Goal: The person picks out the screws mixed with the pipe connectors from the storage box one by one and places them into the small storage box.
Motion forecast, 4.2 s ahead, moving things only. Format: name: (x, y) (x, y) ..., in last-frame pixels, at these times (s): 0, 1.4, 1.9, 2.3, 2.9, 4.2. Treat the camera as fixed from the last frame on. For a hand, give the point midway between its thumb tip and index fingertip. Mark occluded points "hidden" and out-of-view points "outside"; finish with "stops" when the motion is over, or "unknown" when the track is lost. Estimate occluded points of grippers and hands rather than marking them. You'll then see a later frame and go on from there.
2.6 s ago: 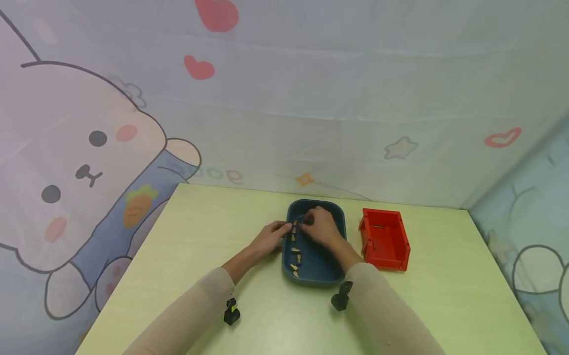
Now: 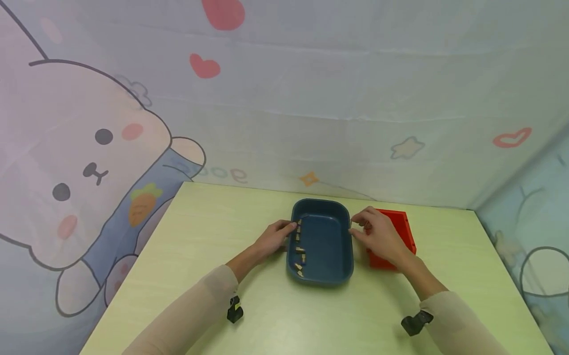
thin metal screw: (350, 227) (383, 218) (387, 218) (386, 218) (383, 218) hidden
right hand: (344, 224) (376, 218) (380, 219) (379, 218) (377, 218) (372, 216)

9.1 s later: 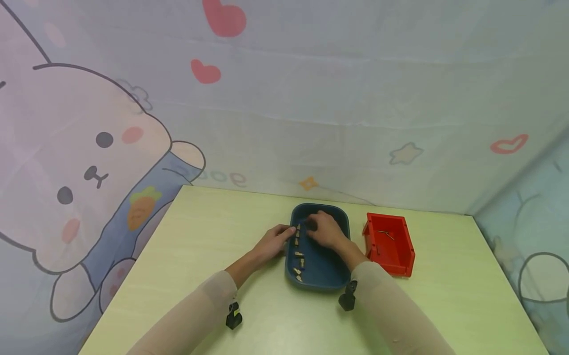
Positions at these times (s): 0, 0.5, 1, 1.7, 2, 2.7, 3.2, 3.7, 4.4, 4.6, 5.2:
thin metal screw: (305, 230) (306, 232) (306, 231) (321, 229) (324, 229) (328, 235) (334, 233) (349, 231) (368, 225) (374, 223) (383, 221)
right hand: (304, 225) (306, 229) (308, 228) (321, 227) (323, 228) (326, 234) (334, 232) (347, 230) (365, 225) (371, 223) (380, 221)

